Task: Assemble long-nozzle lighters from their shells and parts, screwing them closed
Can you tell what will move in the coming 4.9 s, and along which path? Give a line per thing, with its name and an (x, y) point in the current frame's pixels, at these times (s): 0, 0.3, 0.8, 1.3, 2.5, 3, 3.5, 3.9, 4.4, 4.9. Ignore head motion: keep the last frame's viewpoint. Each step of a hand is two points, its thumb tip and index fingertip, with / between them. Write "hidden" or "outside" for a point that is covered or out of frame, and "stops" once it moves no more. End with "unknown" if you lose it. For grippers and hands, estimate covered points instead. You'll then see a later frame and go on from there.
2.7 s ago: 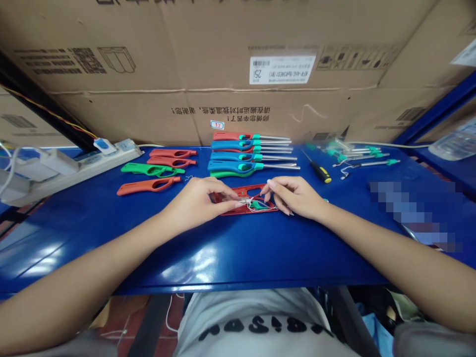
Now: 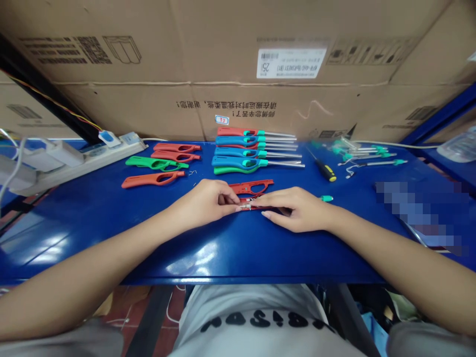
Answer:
left hand: (242, 207)/(241, 207) (240, 207)/(241, 206) (243, 206)/(247, 204) (242, 210)/(247, 209) (241, 211)/(244, 211) (237, 197)/(239, 199) (242, 213)/(244, 212) (242, 210)/(245, 209) (241, 204)/(240, 204) (238, 212)/(235, 209)
right hand: (267, 216)/(249, 209) (266, 219)/(247, 211) (265, 212)/(248, 203) (265, 217)/(246, 208) (267, 221)/(245, 214) (271, 207)/(253, 197) (266, 218)/(248, 212) (265, 217)/(247, 210) (265, 208)/(256, 203) (265, 212)/(257, 207)

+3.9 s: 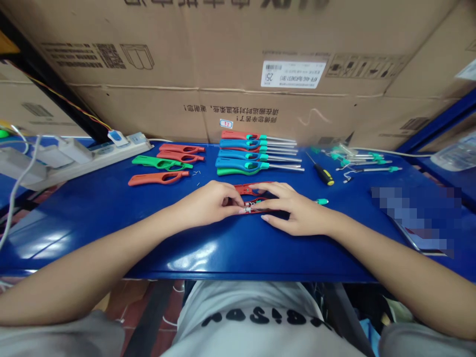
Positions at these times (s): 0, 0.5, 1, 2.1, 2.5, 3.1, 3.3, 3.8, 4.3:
red lighter body with long nozzle: (254, 207) (252, 207) (251, 206) (254, 213) (262, 214) stops
small clear gas tank: (243, 209) (241, 203) (239, 210) (257, 237) stops
left hand: (245, 210)/(247, 209) (244, 204)/(242, 204) (240, 211)/(238, 209) (248, 222)/(251, 214) (258, 225)/(259, 219) (260, 225)/(259, 223) stops
right hand: (266, 217)/(249, 210) (266, 209)/(258, 203) (266, 212)/(259, 208) (261, 213)/(264, 210) (268, 216)/(268, 213) stops

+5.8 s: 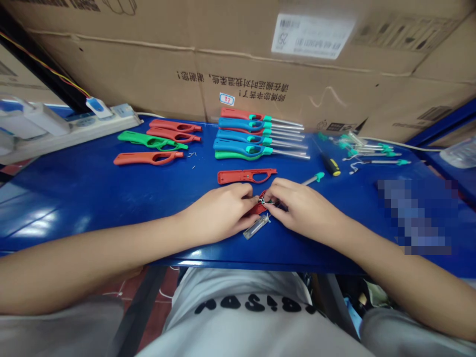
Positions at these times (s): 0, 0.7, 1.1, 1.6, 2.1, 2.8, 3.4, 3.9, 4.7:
small clear gas tank: (256, 227) (256, 227) (256, 227) (256, 227) (256, 227) (254, 219) (244, 196) stops
left hand: (259, 216)/(256, 207) (258, 215)/(254, 208) (258, 215)/(254, 208) (258, 216)/(255, 207) (257, 215)/(258, 206) (253, 226)/(246, 220) (242, 199)/(243, 198) (245, 198)/(245, 195) (244, 199)/(245, 199)
right hand: (268, 204)/(268, 204) (266, 204)/(268, 205) (267, 204)/(268, 202) (272, 200)/(265, 204) (270, 199)/(264, 202) (287, 189)/(279, 192) (285, 191)/(279, 194) (280, 192)/(269, 186) (267, 213)/(253, 203)

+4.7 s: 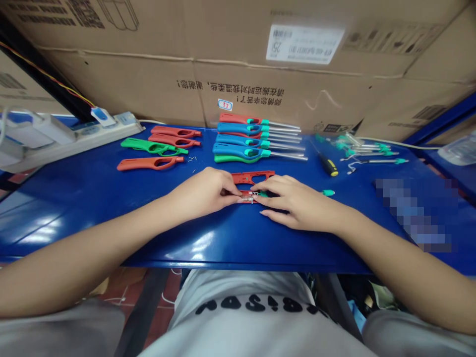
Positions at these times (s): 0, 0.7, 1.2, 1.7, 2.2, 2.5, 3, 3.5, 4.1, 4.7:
left hand: (244, 201)/(245, 201) (244, 202)/(248, 196) (250, 203)/(264, 203) (247, 203)/(264, 201) (246, 202)/(263, 200) (246, 203)/(263, 201) (248, 202)/(264, 201) (249, 202)/(264, 202) (248, 198)/(256, 194) (244, 199)/(245, 197)
right hand: (266, 214)/(252, 205) (267, 199)/(265, 203) (270, 197)/(270, 200) (277, 199)/(271, 199) stops

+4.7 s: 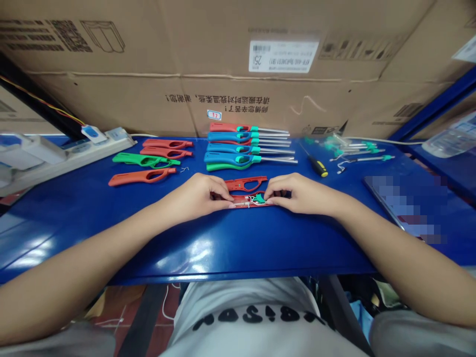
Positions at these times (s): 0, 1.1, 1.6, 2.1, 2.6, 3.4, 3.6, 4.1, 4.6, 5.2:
red lighter shell cover half: (240, 184) (240, 184) (240, 184) (240, 184) (240, 184) (254, 193) (253, 199) stops
left hand: (236, 207)/(237, 205) (233, 207)/(238, 204) (235, 206)/(242, 204) (234, 206)/(240, 207) (237, 207)/(241, 206) (238, 205)/(244, 189) (240, 212)/(243, 199) (237, 209)/(243, 199) (239, 211)/(243, 200) (237, 207)/(238, 200)
right hand: (267, 202)/(265, 205) (271, 185)/(259, 186) (262, 204)/(260, 200) (260, 207)/(258, 203) (268, 187)/(259, 187) (267, 202)/(260, 185) (267, 208)/(261, 194) (267, 209)/(259, 196) (267, 210)/(257, 194) (268, 205)/(258, 192)

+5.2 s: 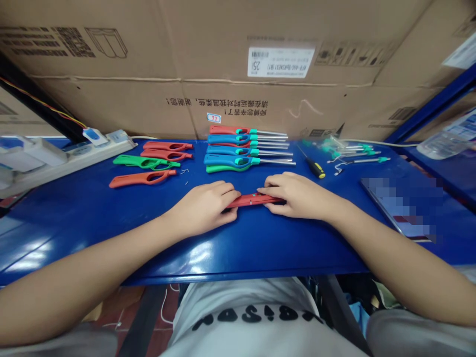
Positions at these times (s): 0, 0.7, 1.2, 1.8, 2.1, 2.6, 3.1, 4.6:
red lighter body with long nozzle: (252, 202) (251, 193) (247, 196) (245, 201) (243, 198) (242, 198) (243, 197) (247, 196)
red lighter shell cover half: (252, 198) (251, 189) (247, 193) (245, 196) (243, 194) (243, 194) (244, 193) (247, 193)
left hand: (236, 208)/(237, 201) (238, 198)/(238, 194) (238, 202)/(233, 200) (243, 206)/(245, 194) (242, 204)/(247, 191) (244, 202)/(237, 204) (244, 202)/(237, 205) (240, 202)/(235, 198)
right hand: (267, 206)/(257, 194) (271, 198)/(271, 193) (266, 201)/(272, 195) (268, 202)/(273, 198) (272, 202)/(272, 197) (280, 195)/(277, 198) (274, 203)/(269, 193) (258, 197)/(261, 194)

